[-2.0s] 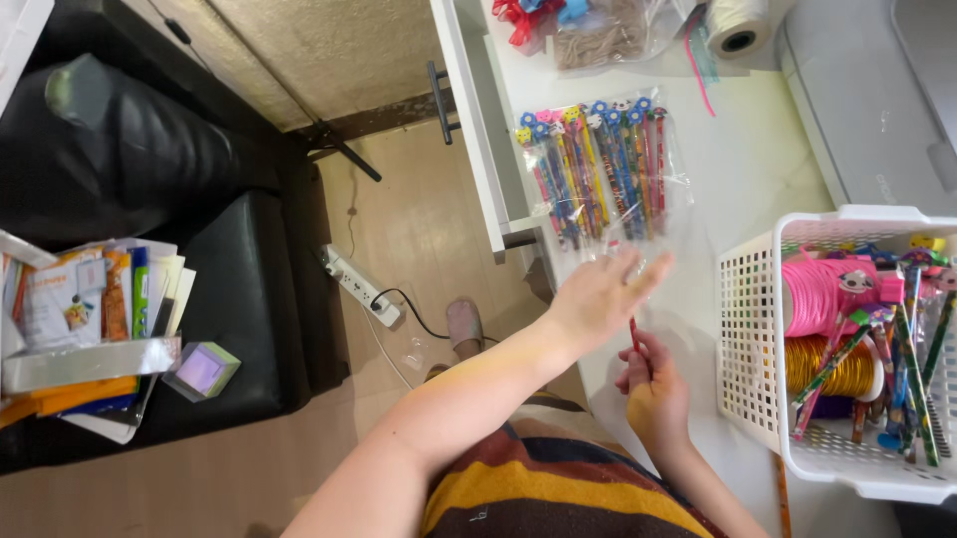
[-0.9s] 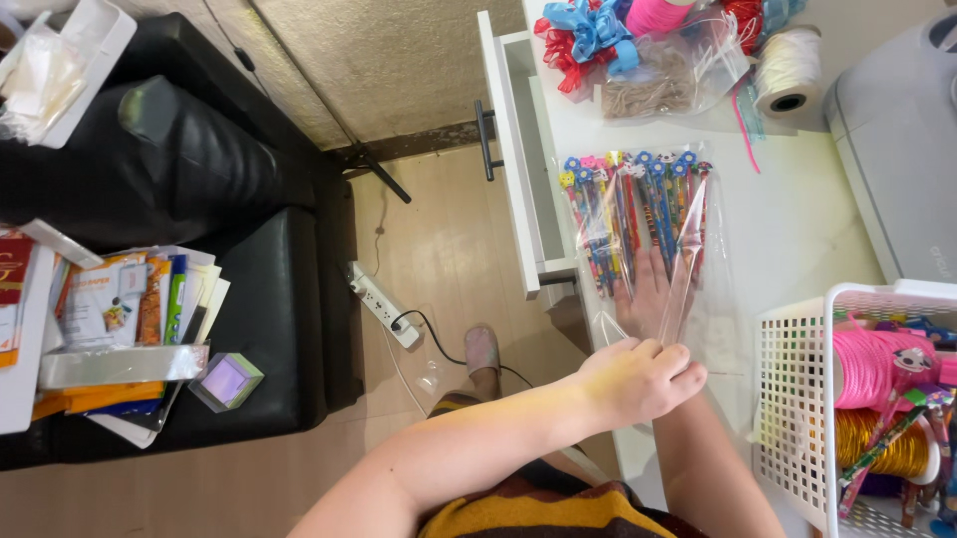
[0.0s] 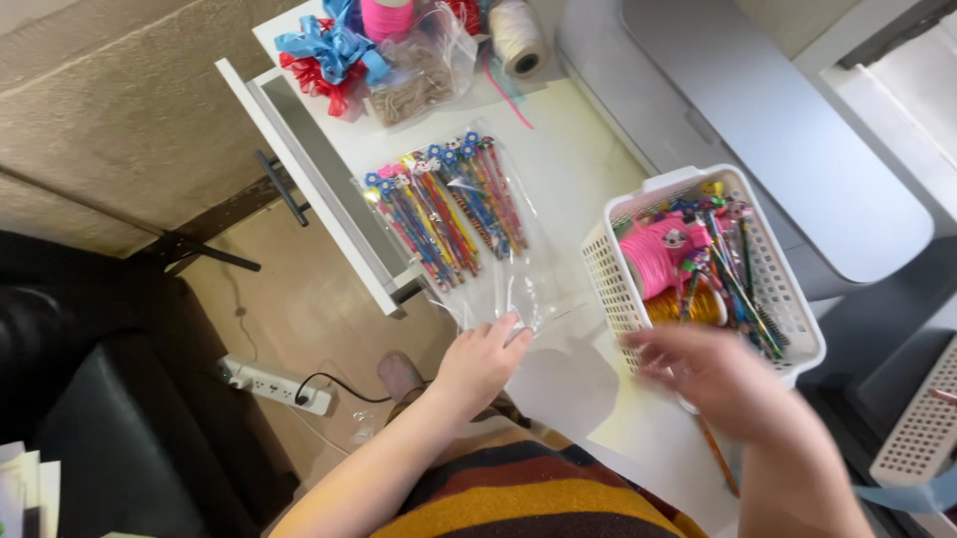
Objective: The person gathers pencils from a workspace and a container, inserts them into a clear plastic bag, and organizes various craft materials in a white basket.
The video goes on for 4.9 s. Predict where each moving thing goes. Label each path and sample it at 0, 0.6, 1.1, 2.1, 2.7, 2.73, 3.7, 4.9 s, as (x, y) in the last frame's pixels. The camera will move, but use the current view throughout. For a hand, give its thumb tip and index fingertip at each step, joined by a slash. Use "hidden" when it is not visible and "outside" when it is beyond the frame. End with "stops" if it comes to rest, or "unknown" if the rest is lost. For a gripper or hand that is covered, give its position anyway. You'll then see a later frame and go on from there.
clear plastic bag of pencils: (461, 232) (462, 235) (451, 243) (438, 248) (455, 237) (454, 235) (460, 235) (452, 242)
pair of dark patterned pencils: hidden (732, 262) (596, 406) (450, 231) (470, 200) (468, 199) hidden hidden
few pencils with pink and purple toppers: hidden hidden hidden hidden hidden hidden (707, 284) (565, 383)
left hand: (504, 350)/(523, 331) (495, 358)/(503, 364) (499, 343)/(526, 306) (506, 343)/(534, 305) (521, 347)/(552, 321) (522, 348)/(552, 321) (505, 375)/(540, 336) (501, 346)/(515, 309)
right hand: (646, 373)/(629, 343) (735, 296)/(748, 288) (628, 445)/(621, 433) (449, 288)/(459, 281) (496, 277)/(504, 265) (491, 270)/(493, 246) (642, 375)/(613, 358) (573, 403)/(570, 382)

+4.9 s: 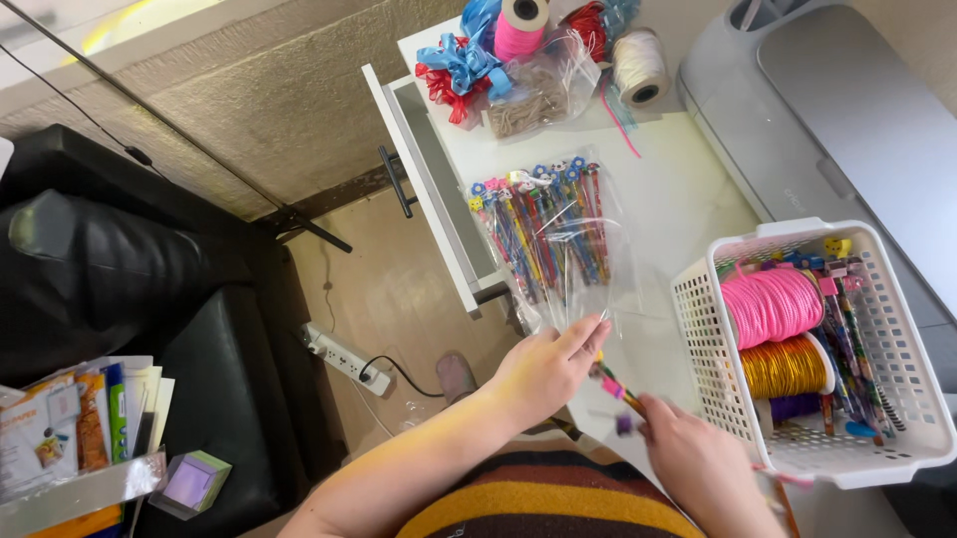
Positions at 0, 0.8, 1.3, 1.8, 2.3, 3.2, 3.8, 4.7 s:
clear plastic bag of pencils: (553, 247) (554, 250) (558, 253) (557, 258) (555, 255) (558, 254) (565, 252) (577, 254)
few pencils with pink and purple toppers: (640, 407) (568, 233) (572, 252) (572, 258) (581, 230) (580, 227) hidden hidden
left hand: (583, 355)/(604, 322) (592, 377)/(627, 355) (609, 359)/(637, 340) (604, 365)/(639, 348) (615, 367)/(644, 350) (618, 384)/(639, 373) (615, 392)/(639, 380) (613, 390)/(646, 369)
right hand: (644, 430)/(643, 408) (575, 241)/(570, 228) (576, 290)/(568, 264) (565, 298)/(587, 274) (580, 274)/(590, 261) (552, 258)/(572, 256) (610, 274)/(605, 270) (591, 267)/(610, 252)

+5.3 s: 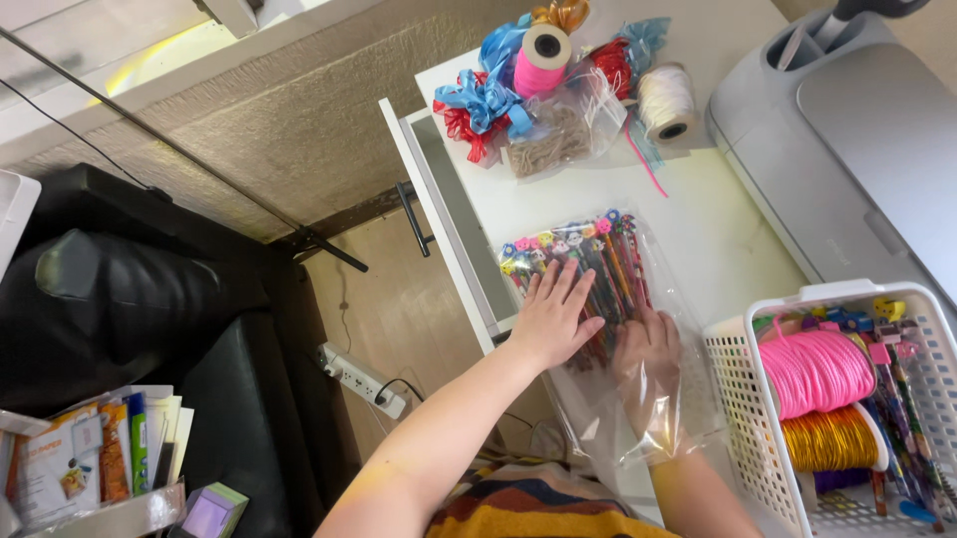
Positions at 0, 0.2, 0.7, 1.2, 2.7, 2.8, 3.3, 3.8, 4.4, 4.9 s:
clear plastic bag of pencils: (601, 321) (604, 323) (563, 283) (568, 275) (569, 295) stops
large bunch of colorful topper pencils: hidden hidden hidden (908, 412) (917, 350) (947, 357) (627, 459) (658, 477) (702, 463) (713, 485)
left hand: (603, 320)/(591, 274) (609, 310)/(595, 262) (580, 267)/(575, 216) (615, 402)/(623, 343) (630, 462)/(627, 404) (644, 468)/(633, 403) (659, 465)/(654, 440) (673, 459)/(666, 431) (598, 469)/(617, 433) (564, 407)/(566, 406)
right hand: (619, 326)/(625, 328) (623, 329)/(628, 321) (565, 319)/(581, 280) (585, 399)/(617, 361) (947, 400)/outside (944, 405)/outside (622, 479)/(624, 455) (652, 516)/(664, 470) (715, 517)/(730, 475) (728, 519)/(747, 492)

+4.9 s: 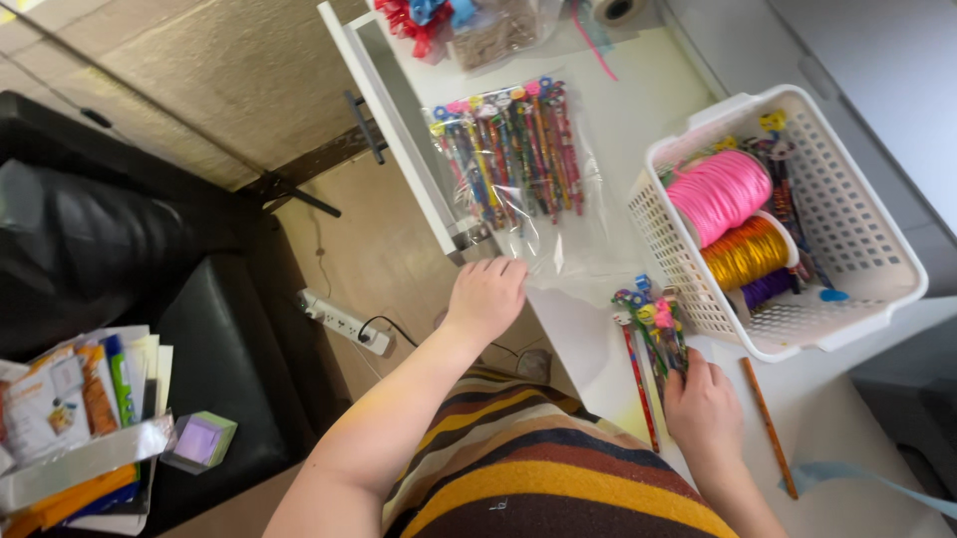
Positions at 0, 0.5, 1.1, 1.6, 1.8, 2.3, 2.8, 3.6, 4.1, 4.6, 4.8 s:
clear plastic bag of pencils: (517, 179) (509, 180) (500, 176) (493, 171) (484, 167) (488, 156) (485, 158) (486, 161) (488, 159) (499, 164) (501, 161)
few pencils with pink and white toppers: hidden (610, 350) (610, 316) (552, 278) (513, 226) (470, 167) (462, 161) (466, 176) (470, 180) (466, 163) (457, 167)
left hand: (515, 281)/(517, 281) (520, 263)/(516, 269) (508, 273)/(517, 272) (526, 274)/(528, 268) (520, 260)/(527, 259) (512, 269)/(532, 249) (511, 286)/(531, 268) (497, 288)/(511, 276) (501, 278)/(505, 278) (504, 285)/(513, 281) (508, 285)/(519, 277)
right hand: (674, 374)/(691, 350) (609, 375)/(615, 355) (618, 343)/(627, 317) (548, 295)/(551, 307) (503, 236)/(513, 233) (450, 164)/(466, 168) (487, 217)/(476, 203) (474, 233)/(475, 224) (486, 232)/(498, 238) (461, 221)/(478, 216) (475, 253)/(487, 243)

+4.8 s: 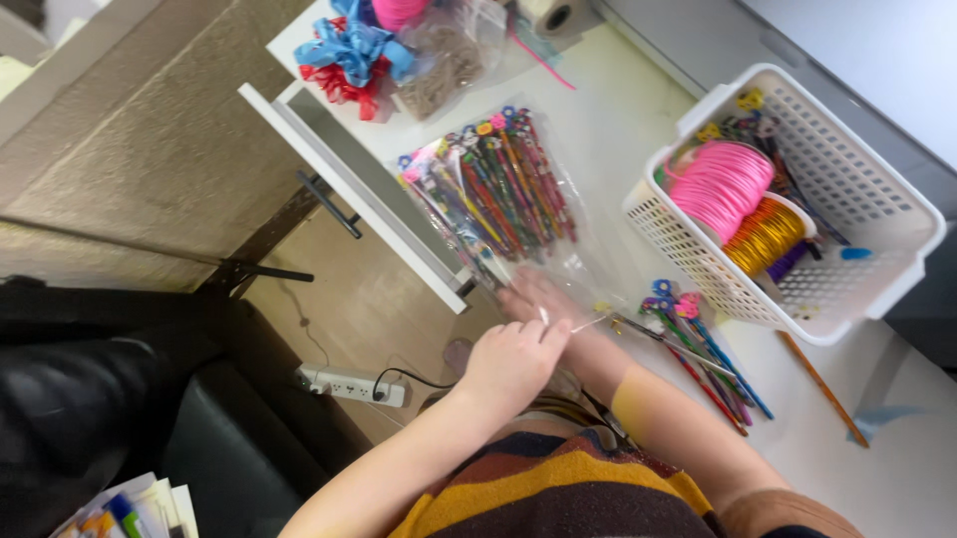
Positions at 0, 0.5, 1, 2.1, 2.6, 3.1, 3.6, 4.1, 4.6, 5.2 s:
clear plastic bag of pencils: (501, 212) (500, 213) (507, 217) (511, 238) (511, 238) (511, 238) (511, 238) (513, 235) (517, 229) (514, 239)
bunch of red, green and blue topper pencils: (706, 359) (706, 346) (712, 363) (666, 406) (612, 422) (587, 423) (665, 369) (692, 357) (663, 406) (615, 418)
left hand: (553, 342)/(561, 331) (561, 389)/(567, 370) (619, 418)/(620, 396) (687, 383)/(669, 351) (596, 362)/(593, 336) (604, 383)/(597, 363) (531, 361)/(547, 331) (570, 362)/(543, 316) (527, 318)/(540, 299) (533, 325)/(536, 324)
right hand: (500, 311)/(508, 296) (711, 353)/(717, 337) (717, 351)/(728, 342) (658, 398)/(653, 369) (625, 410)/(613, 390) (608, 414)/(578, 399) (671, 381)/(665, 374) (686, 376)/(709, 377) (669, 433)/(657, 412) (641, 426)/(640, 436)

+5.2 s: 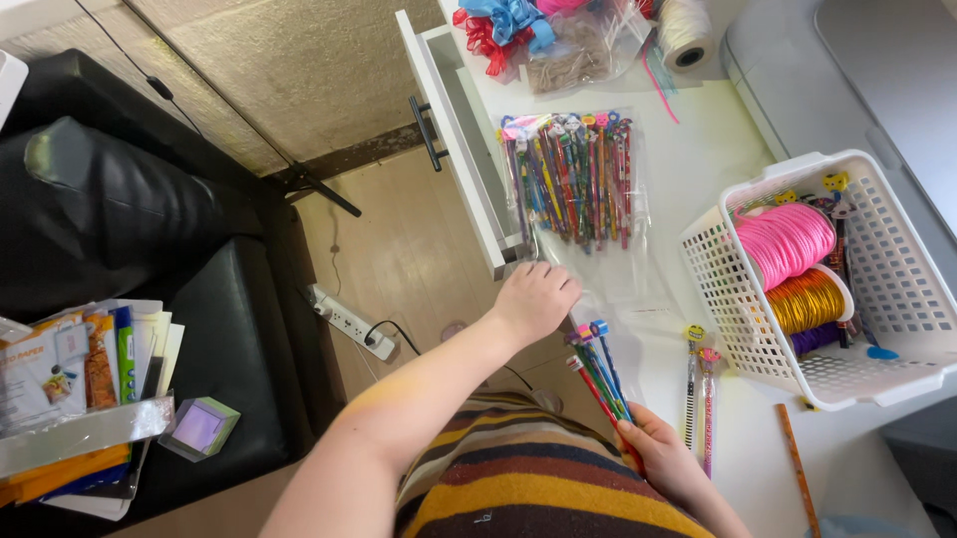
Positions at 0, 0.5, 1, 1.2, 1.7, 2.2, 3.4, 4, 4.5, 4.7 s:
clear plastic bag of pencils: (580, 206) (577, 201) (573, 192) (581, 192) (570, 183) (573, 179) (576, 194) (581, 208) stops
bunch of red, green and blue topper pencils: (606, 386) (598, 312) (621, 309) (569, 268) (554, 228) (558, 218) (555, 203) stops
left hand: (563, 288)/(565, 290) (567, 275)/(562, 283) (563, 283)/(565, 287) (566, 287)/(574, 286) (572, 316)/(591, 293) (564, 318)/(591, 295) (543, 221)/(540, 230) (547, 244)/(549, 244) (538, 248)/(522, 222) (596, 319)/(609, 262)
right hand: (618, 422)/(614, 431) (598, 327)/(589, 329) (625, 336)/(615, 341) (573, 298)/(568, 309) (554, 238)/(557, 246) (565, 261)/(570, 241) (593, 272)/(579, 254) (564, 249)/(566, 233) (571, 243)/(577, 230) (577, 251)/(583, 233)

